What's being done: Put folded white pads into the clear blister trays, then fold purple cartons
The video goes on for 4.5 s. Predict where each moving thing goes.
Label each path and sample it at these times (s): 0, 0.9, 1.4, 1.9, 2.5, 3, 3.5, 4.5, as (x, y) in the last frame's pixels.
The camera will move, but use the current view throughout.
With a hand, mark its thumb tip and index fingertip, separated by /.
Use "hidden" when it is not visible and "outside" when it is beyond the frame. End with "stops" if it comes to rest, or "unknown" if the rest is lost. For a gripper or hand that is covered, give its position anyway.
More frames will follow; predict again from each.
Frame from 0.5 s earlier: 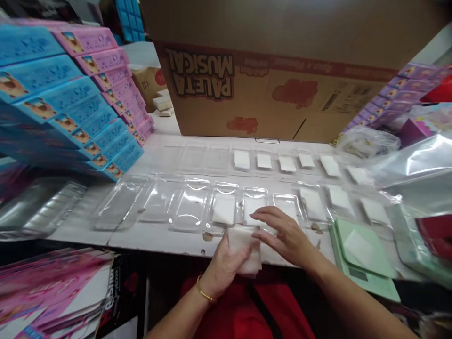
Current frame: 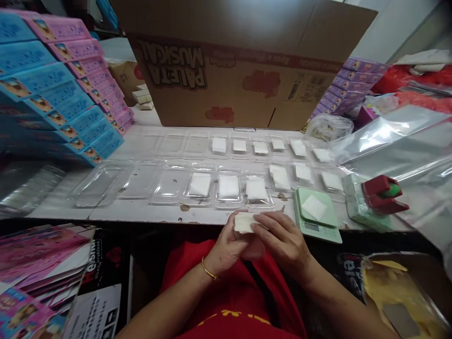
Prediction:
thick stack of white pads: (247, 231) (279, 230) (278, 232) (276, 231) (272, 232) (235, 217) (213, 204) (266, 235)
thin white pad: (314, 207) (314, 207) hidden hidden (319, 204) (252, 150) (218, 143) hidden
small bundle of white pads: hidden (297, 216) (315, 205) (313, 201) hidden hidden hidden (317, 206)
left hand: (255, 240)/(249, 213) (284, 226)/(283, 217) (282, 227)/(281, 220) (281, 226)/(279, 219) (276, 227)/(275, 219) (234, 213)/(239, 206) (210, 201)/(215, 196) (275, 230)/(265, 218)
right hand: (263, 236)/(250, 229) (313, 207)/(308, 207) (327, 198)/(324, 197) (315, 209)/(316, 208) (324, 198)/(323, 202) (258, 140)/(258, 147) (221, 144)/(219, 145) (339, 199)/(336, 193)

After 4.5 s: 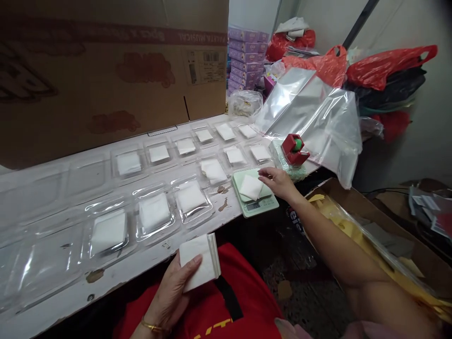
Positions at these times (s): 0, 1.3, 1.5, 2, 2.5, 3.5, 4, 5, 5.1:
thick stack of white pads: (199, 261) (203, 258) (202, 260) (202, 260) (203, 257) (200, 253) (199, 250) (207, 254) (211, 258)
left hand: (203, 253)/(200, 237) (208, 254)/(205, 238) (206, 253)/(205, 238) (207, 256)/(203, 241) (206, 254)/(202, 238) (203, 253)/(196, 234) (203, 252)/(195, 233) (211, 251)/(210, 235) (213, 251)/(214, 235)
right hand: (261, 178)/(258, 173) (214, 259)/(204, 261) (216, 254)/(199, 248) (219, 253)/(205, 244) (212, 246)/(209, 246) (210, 246)/(205, 245) (212, 253)/(205, 251) (214, 248)/(209, 251) (227, 228)/(222, 230)

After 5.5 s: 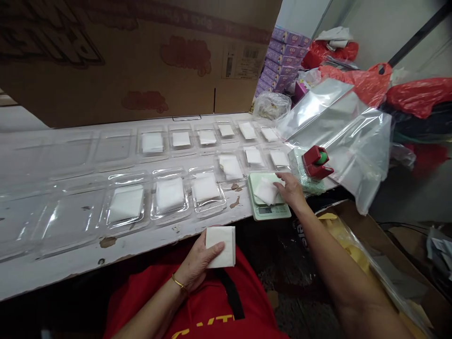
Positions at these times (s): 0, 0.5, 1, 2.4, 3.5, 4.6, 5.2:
thick stack of white pads: (220, 247) (216, 247) (210, 248) (85, 296) (132, 282) (218, 241) (216, 243)
small bundle of white pads: (266, 192) (266, 192) (266, 191) (69, 219) stops
left hand: (224, 241)/(223, 228) (219, 241)/(217, 224) (211, 244)/(212, 226) (84, 287)/(95, 260) (147, 286)/(148, 251) (219, 247)/(222, 227) (217, 249)/(218, 232)
right hand: (276, 182)/(275, 174) (270, 187)/(272, 174) (270, 189)/(274, 186) (81, 298)/(77, 273) (169, 275)/(135, 283) (231, 231)/(220, 228) (269, 185)/(271, 184)

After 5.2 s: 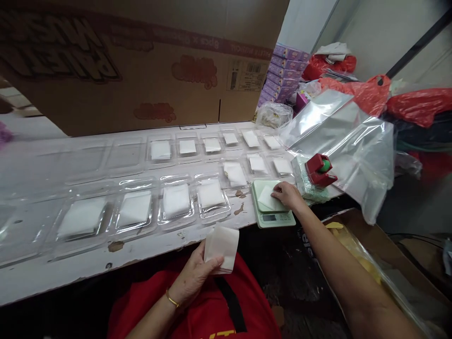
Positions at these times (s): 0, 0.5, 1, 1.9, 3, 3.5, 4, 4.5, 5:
thick stack of white pads: (222, 249) (166, 273) (72, 324) (190, 256) (218, 247) (215, 246) (223, 253) stops
thin white pad: (269, 196) (195, 220) (68, 214) hidden hidden hidden hidden hidden hidden
small bundle of white pads: hidden hidden hidden (196, 238) (272, 195) stops
left hand: (223, 255)/(224, 238) (163, 282)/(169, 258) (62, 338)/(83, 300) (192, 258)/(199, 235) (221, 248)/(223, 240) (218, 247)/(221, 239) (226, 257)/(226, 241) (227, 256)/(227, 236) (226, 253)/(229, 239)
right hand: (274, 192)/(275, 191) (199, 211)/(203, 214) (70, 215)/(62, 212) (208, 242)/(197, 241) (291, 186)/(288, 183) (282, 186)/(281, 182) (230, 247)/(225, 238) (236, 250)/(225, 239) (260, 222)/(254, 223)

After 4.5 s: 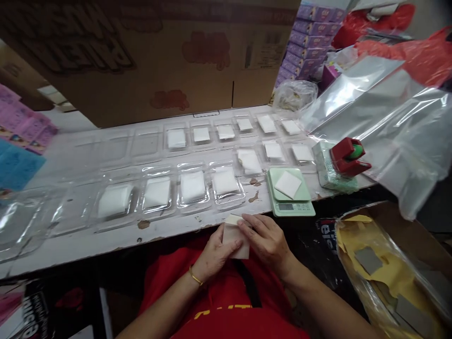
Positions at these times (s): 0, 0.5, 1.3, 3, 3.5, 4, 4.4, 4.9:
thick stack of white pads: (236, 236) (236, 238) (234, 235) hidden (149, 230) (160, 235) (170, 244) (180, 241)
thin white pad: hidden (256, 221) (287, 181) hidden hidden hidden hidden hidden
right hand: (249, 235)/(238, 224) (274, 209)/(268, 210) (297, 174)/(299, 169) (134, 141)/(127, 135) unknown

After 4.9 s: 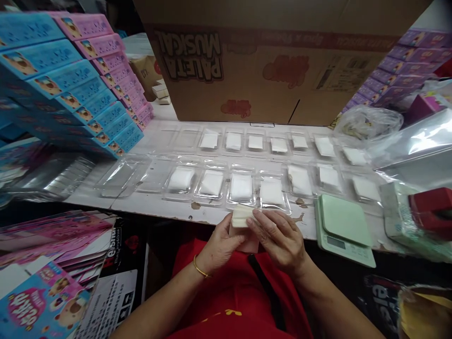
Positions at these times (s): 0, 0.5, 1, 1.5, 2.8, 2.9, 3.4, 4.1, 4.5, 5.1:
thick stack of white pads: (244, 229) (262, 232) (277, 241) (279, 240) (283, 242) (283, 243) (282, 240) (283, 241) (279, 239) (276, 237)
small bundle of white pads: hidden (263, 218) (350, 216) stops
thin white pad: hidden hidden hidden hidden hidden hidden (282, 226) (349, 215) stops
left hand: (249, 233)/(249, 213) (266, 235)/(266, 219) (283, 241)/(281, 236) (286, 241)/(281, 233) (285, 246)/(285, 231) (284, 247)/(284, 231) (286, 243)/(284, 231) (288, 241)/(287, 234) (284, 238)/(283, 233) (283, 237)/(280, 231)
right hand: (263, 235)/(248, 223) (276, 227)/(267, 225) (356, 209)/(355, 212) (385, 211)/(382, 205) (297, 239)/(290, 228) (297, 238)/(290, 227) (297, 242)/(285, 229) (361, 210)/(357, 212) (372, 209)/(370, 202) (352, 211)/(358, 202)

